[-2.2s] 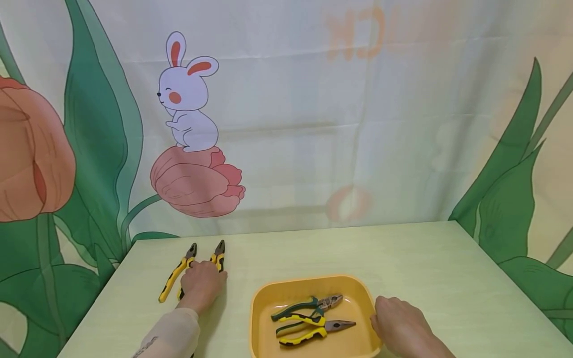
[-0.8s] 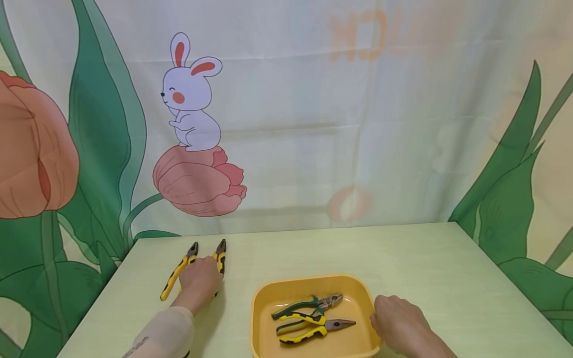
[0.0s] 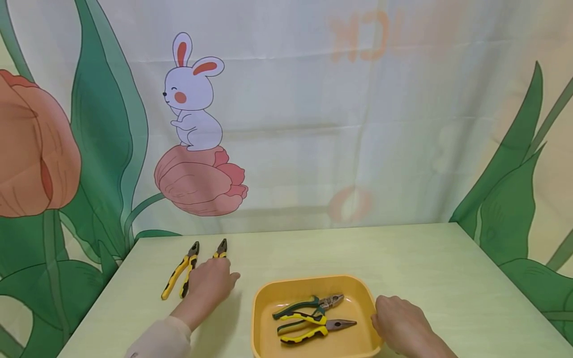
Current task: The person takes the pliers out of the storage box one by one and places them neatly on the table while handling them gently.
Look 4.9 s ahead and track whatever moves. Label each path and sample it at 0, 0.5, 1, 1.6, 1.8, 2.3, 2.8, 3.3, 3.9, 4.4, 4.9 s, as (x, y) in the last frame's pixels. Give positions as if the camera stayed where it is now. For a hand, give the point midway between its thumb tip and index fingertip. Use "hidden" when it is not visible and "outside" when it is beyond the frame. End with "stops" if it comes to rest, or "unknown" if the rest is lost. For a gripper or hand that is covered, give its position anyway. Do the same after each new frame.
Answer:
left hand: (234, 267) (247, 266) (264, 274) (283, 290) (290, 298) (298, 308) stops

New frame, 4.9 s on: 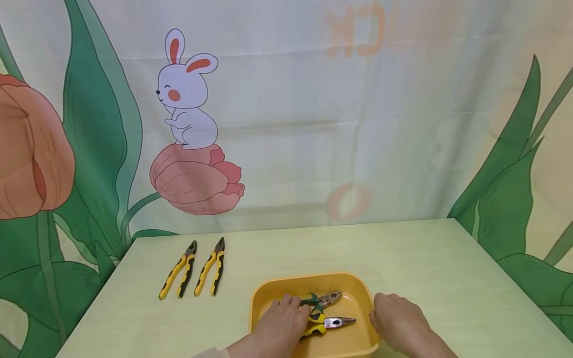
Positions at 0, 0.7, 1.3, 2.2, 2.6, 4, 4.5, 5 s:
yellow and black needle-nose pliers: (316, 324) (316, 324) (317, 325) (316, 323) (317, 321) (322, 313) (325, 310) (326, 311)
left hand: (297, 309) (296, 307) (298, 310) (297, 312) (299, 311) (309, 304) stops

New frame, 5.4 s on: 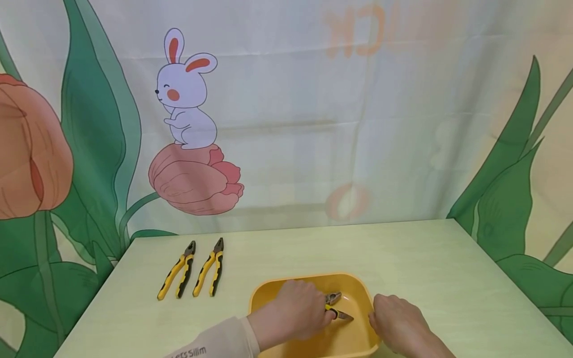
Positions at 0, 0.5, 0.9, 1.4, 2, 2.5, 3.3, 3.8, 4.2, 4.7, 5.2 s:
yellow and black needle-nose pliers: (327, 310) (324, 305) (321, 294) (315, 279) (289, 258) (267, 251) (249, 247) (236, 245) (229, 248) stops
left hand: (311, 300) (308, 298) (308, 288) (302, 275) (281, 257) (263, 247) (246, 242) (235, 243) (229, 246) stops

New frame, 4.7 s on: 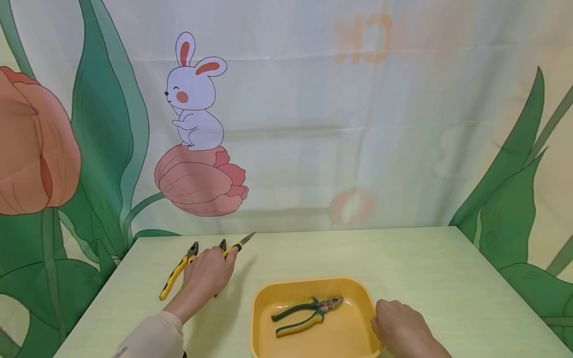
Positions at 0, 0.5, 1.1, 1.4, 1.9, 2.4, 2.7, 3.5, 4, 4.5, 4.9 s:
yellow and black needle-nose pliers: (230, 252) (231, 253) (233, 255) (233, 255) (236, 256) (238, 256) (239, 257) (243, 257) (245, 256) (247, 259) (249, 261)
left hand: (229, 250) (232, 252) (233, 251) (232, 251) (234, 251) (235, 252) (236, 252) (236, 252) (240, 253) (243, 258) (249, 263)

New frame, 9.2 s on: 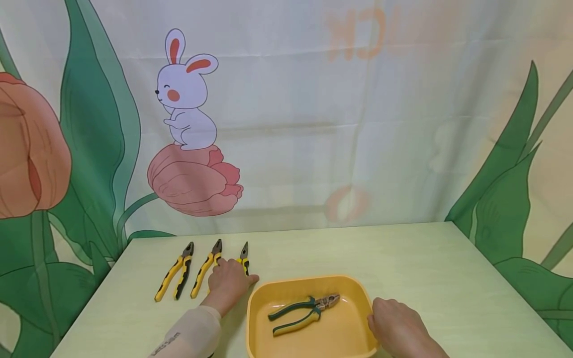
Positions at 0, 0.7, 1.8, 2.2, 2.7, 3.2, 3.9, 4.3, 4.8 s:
left hand: (245, 265) (244, 265) (242, 266) (244, 261) (257, 262) (270, 263) (281, 273) (286, 280) (292, 290)

